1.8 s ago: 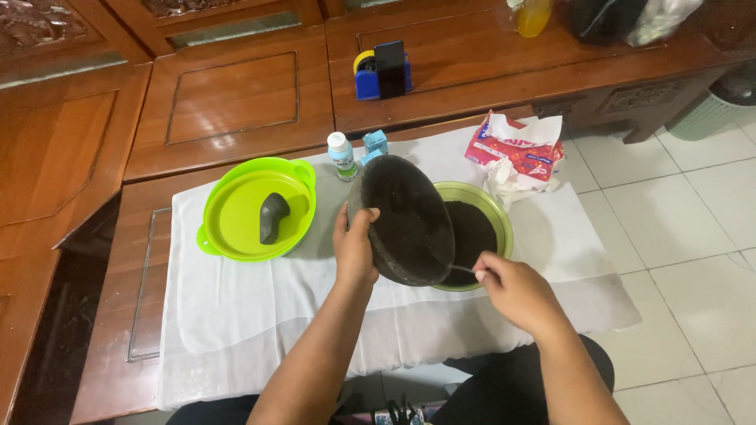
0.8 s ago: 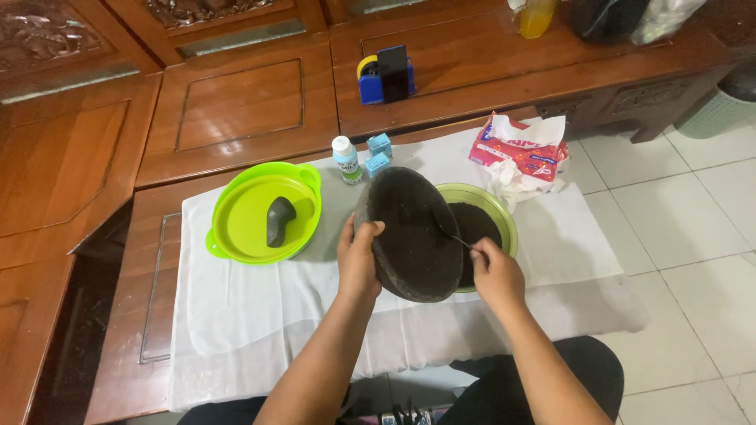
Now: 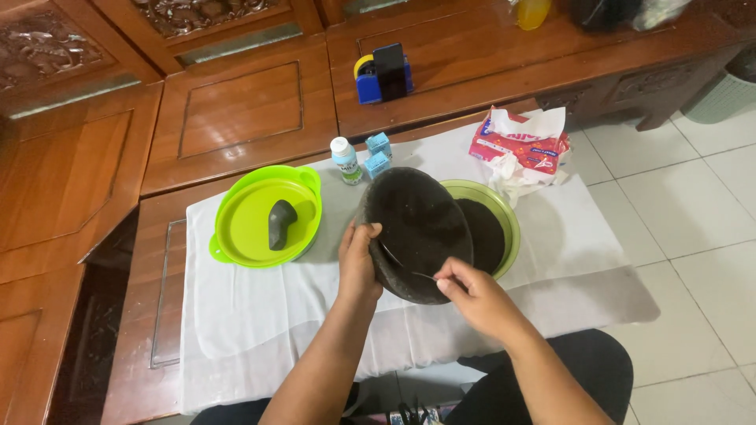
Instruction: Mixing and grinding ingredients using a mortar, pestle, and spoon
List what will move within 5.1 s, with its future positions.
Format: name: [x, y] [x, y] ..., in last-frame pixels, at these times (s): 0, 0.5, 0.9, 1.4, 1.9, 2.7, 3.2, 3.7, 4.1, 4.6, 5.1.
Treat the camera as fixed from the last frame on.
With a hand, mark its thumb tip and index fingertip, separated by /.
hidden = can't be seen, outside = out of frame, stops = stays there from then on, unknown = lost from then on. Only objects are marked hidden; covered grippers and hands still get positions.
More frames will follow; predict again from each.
metal spoon: [425, 275] [421, 250] [429, 258] [426, 238] [422, 247] [440, 248] [458, 240] [434, 265] [432, 268] [441, 269] [466, 250]
left hand: [374, 223]/[363, 211] [375, 221]/[360, 210] [376, 222]/[361, 211] [378, 225]/[359, 215] [382, 229]/[364, 215] [379, 231]/[360, 216] [381, 231]/[362, 218] [378, 231]/[361, 216] [375, 231]/[358, 216] [368, 230]/[351, 215] [363, 230]/[347, 216]
right hand: [440, 286]/[440, 285] [433, 264]/[430, 262] [442, 271]/[440, 267] [438, 252]/[434, 252] [429, 260]/[424, 256] [451, 269]/[448, 261] [463, 252]/[459, 249] [443, 277]/[439, 274] [443, 279]/[439, 279] [452, 279]/[449, 278] [477, 264]/[472, 263]

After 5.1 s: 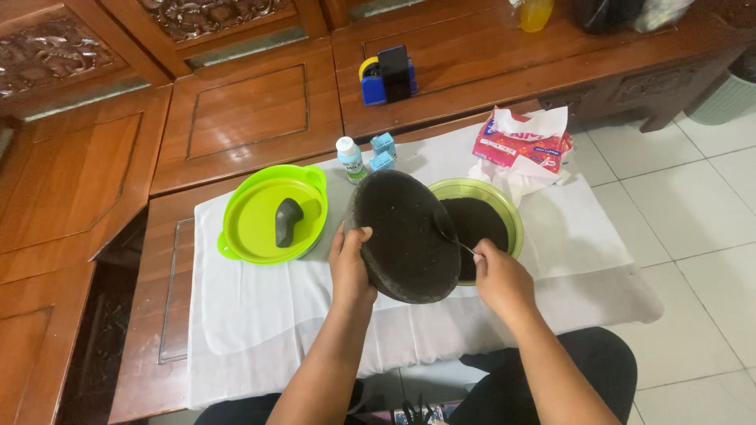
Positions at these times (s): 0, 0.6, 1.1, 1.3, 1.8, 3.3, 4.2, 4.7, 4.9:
dark stone mortar: [405, 236] [405, 236] [407, 237] [408, 239] [411, 240] [414, 241] [368, 272] [349, 296] [359, 297]
metal spoon: [467, 247] [450, 273] [464, 242] [444, 250] [468, 237] [435, 255] [478, 238] [505, 247] [489, 253]
left hand: [364, 227]/[349, 214] [362, 226]/[349, 213] [366, 229]/[350, 215] [367, 229]/[351, 215] [371, 231]/[354, 216] [372, 232]/[358, 216] [321, 271]/[313, 248] [308, 307]/[310, 281] [321, 303]/[323, 280]
right hand: [478, 260]/[473, 260] [467, 279]/[463, 279] [476, 256]/[473, 255] [455, 263]/[451, 262] [476, 250]/[472, 247] [447, 267]/[443, 265] [491, 240]/[487, 244] [522, 243]/[520, 251] [495, 249]/[503, 236]

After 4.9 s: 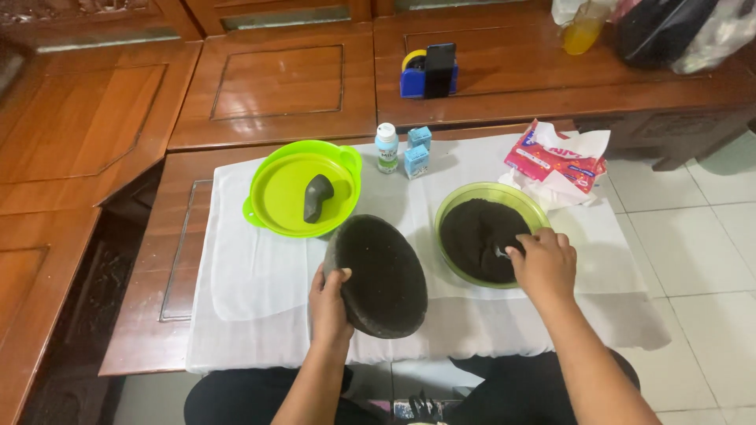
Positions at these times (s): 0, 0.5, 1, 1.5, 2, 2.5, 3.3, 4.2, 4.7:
metal spoon: [508, 254] [523, 268] [523, 268] [523, 268] [523, 268] [523, 268] [523, 268] [503, 241] [506, 248]
dark stone pestle: [317, 197] [317, 197] [317, 197] [317, 197] [317, 197] [326, 186] [364, 292] [350, 291] [356, 287]
left hand: [341, 276]/[342, 255] [348, 278]/[349, 260] [326, 265]/[334, 284] [329, 266]/[328, 298] [336, 220]/[307, 209] [330, 196]/[318, 206] [370, 309]/[351, 297] [359, 299]/[341, 282] [355, 294]/[338, 280]
right hand: [512, 252]/[521, 241] [437, 309]/[443, 298] [419, 323]/[437, 302] [418, 329]/[436, 302] [403, 322]/[402, 292] [428, 334]/[430, 304] [498, 278]/[505, 269] [522, 247]/[515, 244] [519, 261]/[517, 258]

